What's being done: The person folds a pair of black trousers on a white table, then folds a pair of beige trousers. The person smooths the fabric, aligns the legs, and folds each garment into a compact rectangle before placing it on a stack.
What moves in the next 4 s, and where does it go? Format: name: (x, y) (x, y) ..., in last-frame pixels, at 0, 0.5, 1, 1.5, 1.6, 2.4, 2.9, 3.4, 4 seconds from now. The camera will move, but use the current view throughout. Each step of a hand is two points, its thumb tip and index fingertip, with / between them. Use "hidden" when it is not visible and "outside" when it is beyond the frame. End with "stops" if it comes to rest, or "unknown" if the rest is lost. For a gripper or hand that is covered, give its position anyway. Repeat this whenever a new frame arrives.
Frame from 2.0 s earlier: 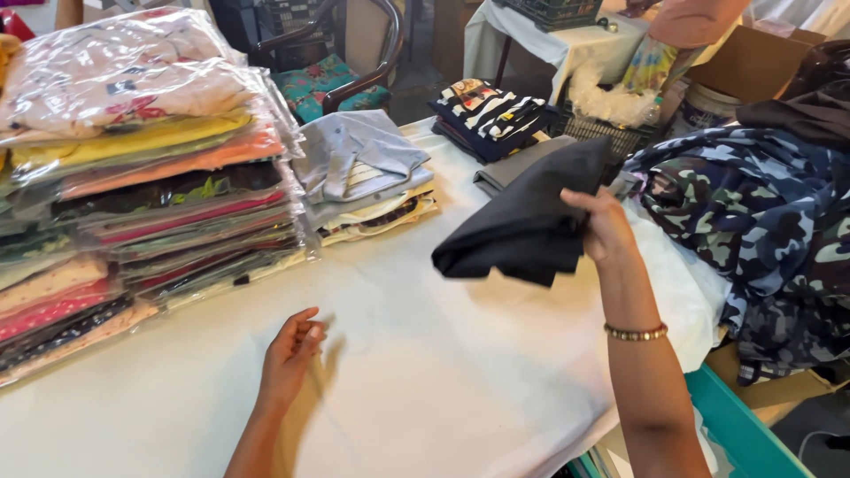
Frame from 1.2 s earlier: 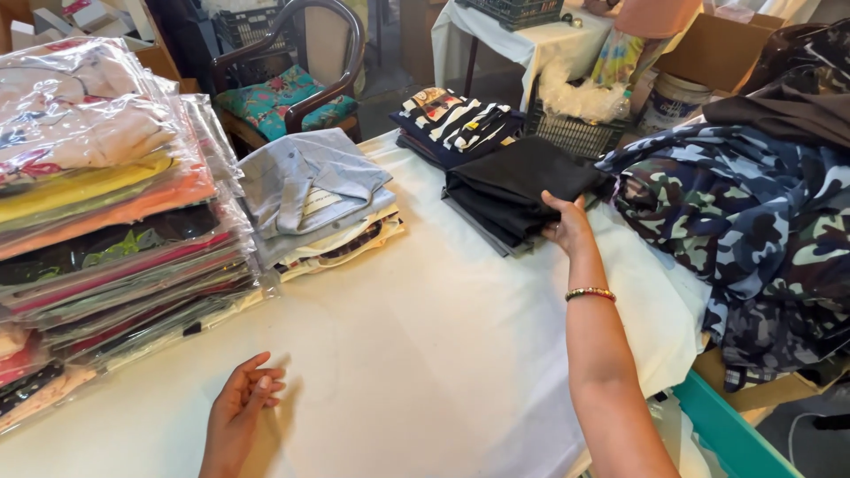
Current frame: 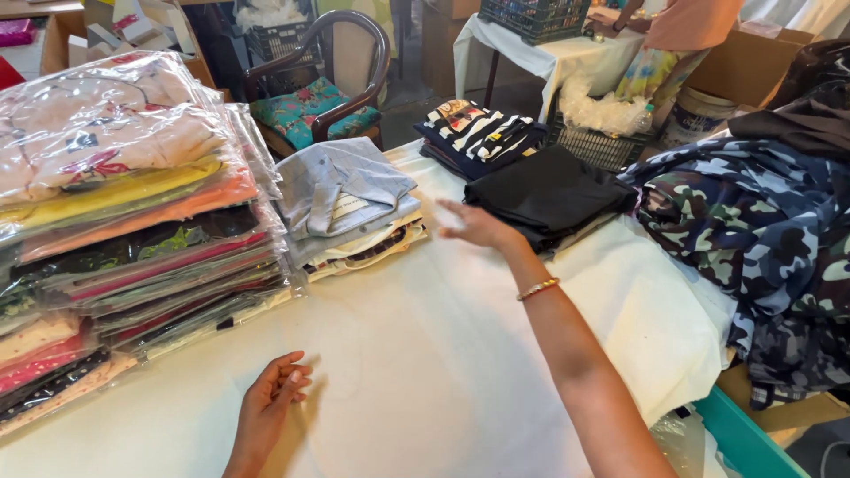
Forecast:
left hand: (296, 373)/(302, 356) (300, 371)/(307, 355) (304, 368)/(310, 354) (305, 367)/(312, 354) (305, 366)/(313, 353) (301, 363)/(308, 350) (311, 367)/(310, 356) outside outside
right hand: (443, 233)/(447, 196) (494, 226)/(511, 197) (444, 239)/(454, 213) (447, 225)/(463, 197) (440, 222)/(454, 192) (481, 215)/(496, 185) (403, 320)/(405, 284) (292, 391)/(274, 361) (304, 404)/(288, 373)

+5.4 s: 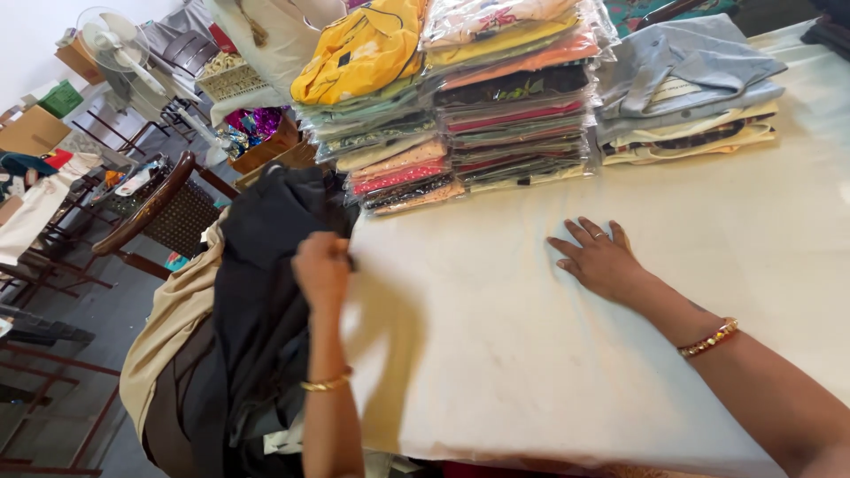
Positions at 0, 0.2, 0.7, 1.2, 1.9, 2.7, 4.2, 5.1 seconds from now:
black trousers: (272, 279) (361, 294) (416, 327) (434, 292) (540, 281) (535, 305) (539, 294) (539, 281)
left hand: (341, 246)/(339, 248) (504, 299)/(506, 300) (382, 277)/(355, 259) (572, 256)/(563, 233) (508, 375)/(506, 320) (373, 310)/(371, 304) (442, 298)/(438, 285) (438, 256)/(430, 253)
right hand: (563, 262)/(553, 239) (571, 250)/(566, 236) (569, 257)/(564, 244) (573, 271)/(579, 196) (748, 198)/(742, 192) outside (822, 242)/outside (781, 209)/(831, 179)

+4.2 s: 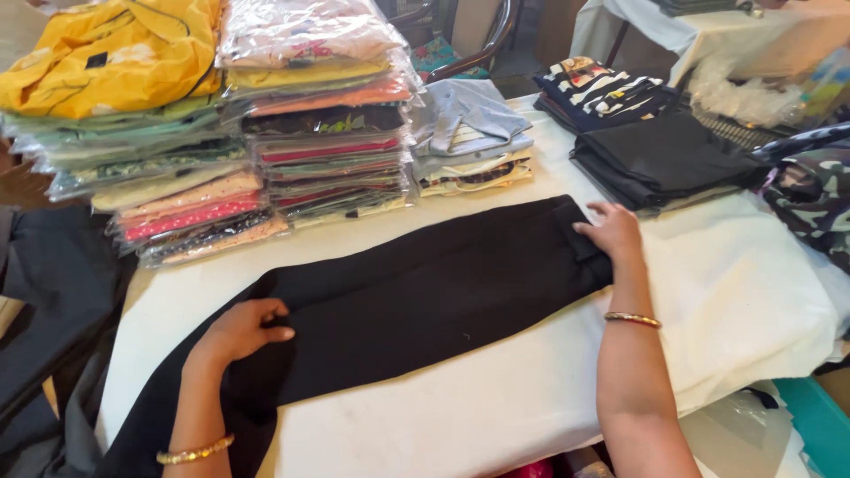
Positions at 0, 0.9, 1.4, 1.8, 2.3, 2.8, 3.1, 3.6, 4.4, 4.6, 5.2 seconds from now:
black trousers: (392, 305) (388, 294) (405, 291) (410, 289) (412, 291) (402, 269) (382, 144) (385, 277) (377, 274) stops
left hand: (292, 333)/(284, 319) (279, 287)/(268, 285) (255, 326)/(244, 307) (259, 311)/(246, 309) (245, 352)/(222, 339) (173, 285)/(151, 276) (107, 219)/(103, 217) (143, 362)/(147, 367) (319, 347)/(322, 307) (333, 340)/(336, 300) (312, 331)/(316, 285)
right hand: (575, 228)/(587, 203) (549, 207)/(572, 184) (560, 208)/(578, 194) (563, 210)/(578, 199) (569, 208)/(579, 196) (587, 180)/(596, 143) (634, 132)/(642, 113) (619, 264)/(608, 258) (635, 287)/(616, 269) (597, 272)/(579, 248) (559, 236)/(567, 203)

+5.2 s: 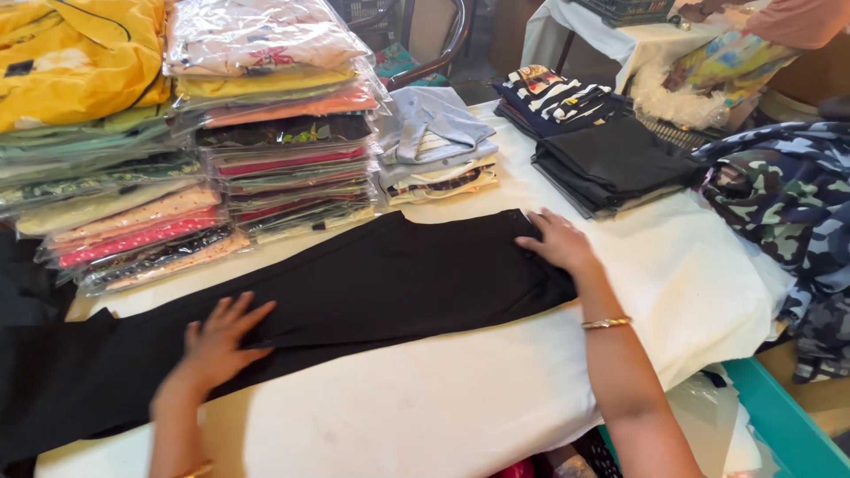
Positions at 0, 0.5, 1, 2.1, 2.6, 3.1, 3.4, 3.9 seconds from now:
black trousers: (332, 292) (325, 304) (329, 297) (348, 275) (371, 331) (352, 317) (388, 308) (388, 233)
left hand: (268, 357)/(271, 307) (149, 343)/(137, 345) (96, 340)/(87, 331) unknown
right hand: (518, 248)/(523, 216) (562, 312)/(536, 265) (543, 266)/(540, 232) (685, 201)/(705, 195) (594, 224)/(604, 215) (550, 233)/(558, 220) (571, 216)/(584, 206) (621, 195)/(638, 190)

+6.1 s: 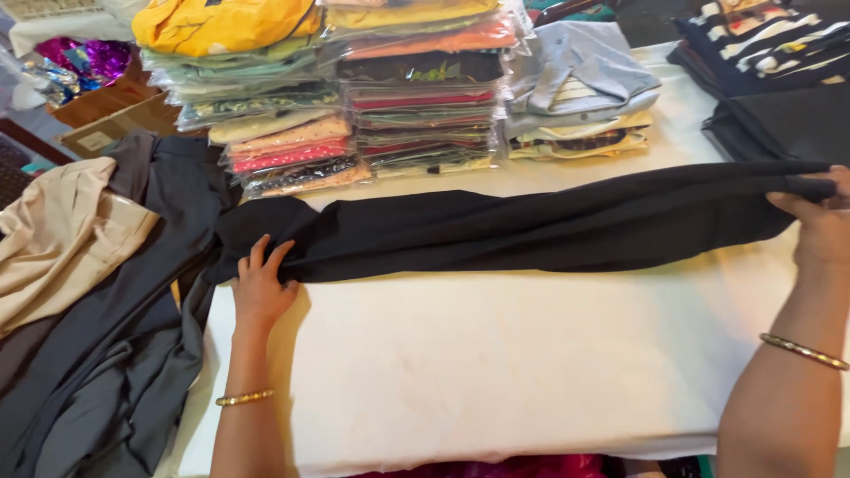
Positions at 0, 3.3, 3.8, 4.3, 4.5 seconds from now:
black trousers: (511, 228) (453, 246) (446, 253) (434, 267) (442, 260)
left hand: (295, 283)/(292, 245) (110, 186)/(108, 192) (182, 270)/(191, 266) (244, 282)/(230, 276) (457, 236)/(459, 213)
right hand: (769, 200)/(793, 195) outside (785, 269)/(773, 254) (806, 270)/(784, 252) (556, 257)/(556, 215)

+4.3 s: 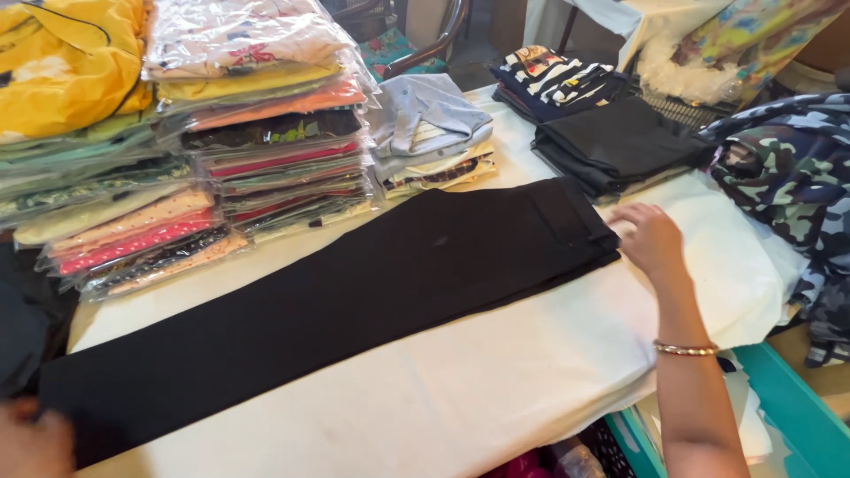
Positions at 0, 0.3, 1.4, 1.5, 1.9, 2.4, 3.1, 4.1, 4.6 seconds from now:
black trousers: (339, 305) (342, 296) (342, 296) (342, 296) (342, 296) (342, 296) (342, 296) (342, 296) (388, 271)
left hand: (111, 382)/(89, 382) (353, 269)/(350, 247) (432, 273)/(428, 242) (405, 276)/(401, 244) (219, 324)/(196, 296) (369, 352)/(382, 314) (365, 361)/(378, 320) (110, 372)/(67, 354) (100, 385)/(58, 379)
right hand: (623, 232)/(606, 222) (447, 267)/(438, 230) (440, 262)/(428, 228) (464, 248)/(458, 215) (529, 225)/(534, 192) (601, 263)/(564, 216) (598, 248)/(593, 242) (520, 230)/(519, 200) unknown

